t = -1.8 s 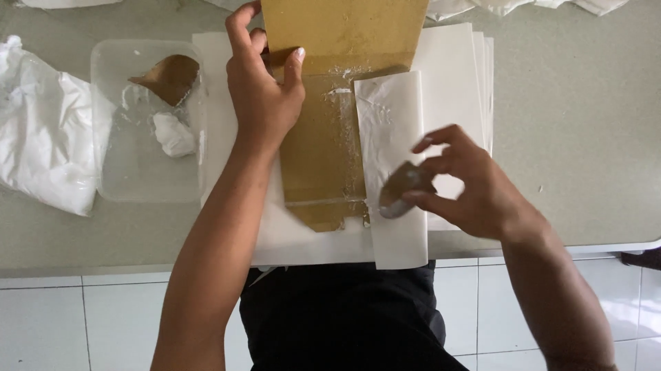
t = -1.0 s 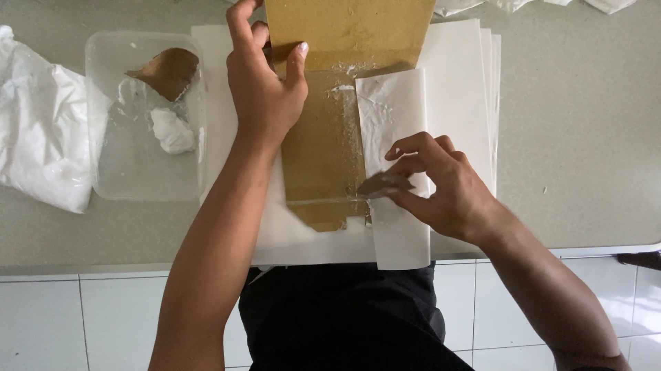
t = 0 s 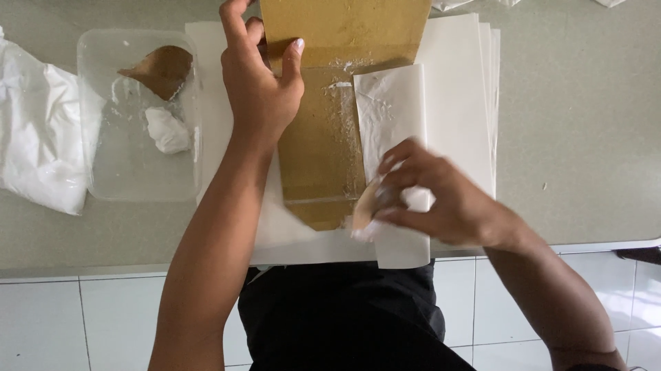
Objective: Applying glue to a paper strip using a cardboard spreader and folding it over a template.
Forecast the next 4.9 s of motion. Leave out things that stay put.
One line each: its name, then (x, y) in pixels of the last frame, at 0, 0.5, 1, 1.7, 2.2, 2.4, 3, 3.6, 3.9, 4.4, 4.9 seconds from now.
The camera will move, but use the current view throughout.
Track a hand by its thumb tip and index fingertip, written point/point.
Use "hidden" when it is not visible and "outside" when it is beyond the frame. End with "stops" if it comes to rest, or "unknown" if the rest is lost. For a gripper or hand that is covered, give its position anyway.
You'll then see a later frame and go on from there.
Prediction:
small cardboard glue spreader: (365, 209) (381, 270) (380, 265) (387, 276) (403, 214) (404, 231) (363, 145) (150, 172) (140, 166) (134, 154) (134, 154)
hinged tan cardboard template: (341, 46) (343, 45) (343, 42) (340, 45) (343, 44) (343, 45) (343, 31) (350, 10) (341, 6) (354, 6) (362, 10)
left hand: (291, 40)/(260, 3) (292, 42)/(259, 1) (295, 42)/outside (293, 42)/(259, 1) (292, 43)/(261, 5) (290, 41)/(259, 4) (294, 39)/(258, 6) (303, 41)/(265, 5) (303, 43)/(258, 3) (292, 47)/outside (249, 32)/outside
right hand: (379, 215)/(375, 199) (398, 269)/(393, 282) (382, 263)/(379, 270) (383, 279)/(382, 283) (403, 226)/(420, 192) (391, 245)/(393, 235) (390, 145)/(387, 144) (187, 150)/(186, 164) (188, 161)/(175, 161) (404, 33)/outside (442, 38)/(431, 17)

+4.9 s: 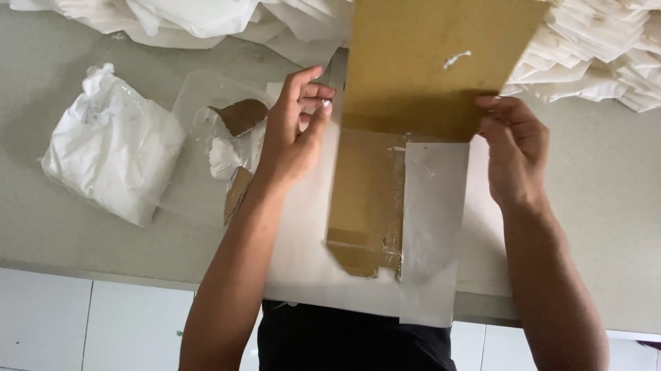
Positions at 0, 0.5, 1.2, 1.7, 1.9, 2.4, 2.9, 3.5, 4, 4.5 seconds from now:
white paper sheet: (428, 233) (428, 233) (442, 238) (428, 223) stops
hinged tan cardboard template: (418, 95) (427, 102) (436, 100) stops
left hand: (325, 105)/(321, 71) (318, 155)/(321, 111) (335, 153)/(329, 128) (395, 182)/(372, 152) (399, 202)/(360, 167) (379, 212)/(340, 180) (379, 223)/(327, 198) (378, 225)/(331, 199) (319, 262)/(288, 237) (268, 210)/(158, 176)
right hand: (485, 125)/(478, 107) (477, 142)/(481, 119) (486, 143)/(505, 118) (434, 228)/(530, 172) (455, 313)/(566, 262) (445, 364)/(537, 304) (444, 358)/(540, 302) (422, 338)/(519, 318) (393, 181)/(344, 73) (321, 190)/(292, 99)

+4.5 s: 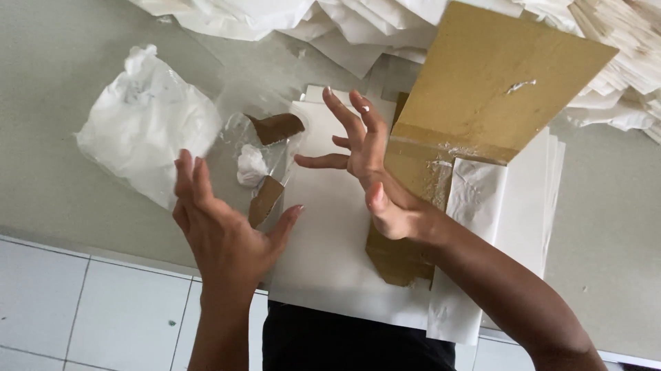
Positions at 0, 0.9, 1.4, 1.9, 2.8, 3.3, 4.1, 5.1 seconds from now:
white paper sheet: (455, 291) (455, 291) (455, 291) (455, 291) (402, 237) (387, 228) (508, 255) (438, 248)
hinged tan cardboard template: (478, 115) (478, 115) (478, 115) (478, 115) (473, 117) (470, 114) (458, 111) (457, 111)
left hand: (301, 206)/(202, 162) (310, 210)/(211, 170) (359, 173)/(345, 135) (349, 163)/(334, 119) (336, 174)/(306, 130) (337, 162)/(334, 167) (423, 150)/(400, 174) (439, 173)/(429, 189)
right hand: (382, 190)/(351, 98) (543, 166)/(454, 74) (532, 150)/(546, 136) (495, 156)/(530, 136) (502, 153)/(507, 136) (501, 155)/(505, 137) (503, 160)/(501, 139) (477, 154)/(499, 133)

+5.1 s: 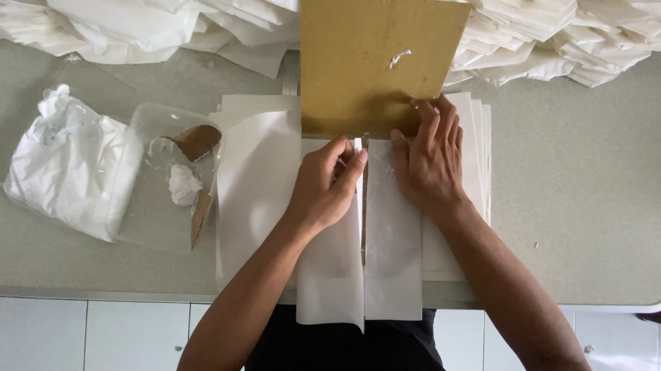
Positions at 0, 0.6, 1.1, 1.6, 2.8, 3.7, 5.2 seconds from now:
white paper sheet: (357, 231) (352, 230) (364, 226) (364, 227) (366, 243) (373, 222) (373, 222)
left hand: (360, 156)/(357, 174) (353, 148)/(348, 166) (369, 155)/(362, 170) (373, 158)/(365, 171) (366, 191)/(382, 167) (372, 320)/(373, 310) (383, 331)/(402, 242)
right hand: (398, 131)/(414, 107) (417, 191)/(427, 154) (411, 190)/(410, 156) (410, 191)/(409, 160) (408, 189)/(411, 157) (407, 194)/(414, 160) (418, 175)/(413, 143)

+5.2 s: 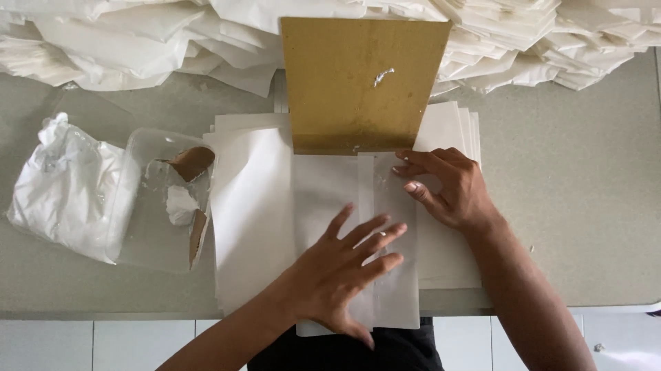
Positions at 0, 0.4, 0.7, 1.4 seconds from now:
hinged tan cardboard template: (359, 103) (359, 103) (359, 101) (347, 183)
left hand: (378, 342)/(394, 253) (332, 196)/(349, 203) (318, 187)/(303, 158) (295, 188)/(291, 153)
right hand: (407, 185)/(401, 154) (413, 168)/(405, 161) (408, 144)/(453, 83) (391, 156)/(411, 116)

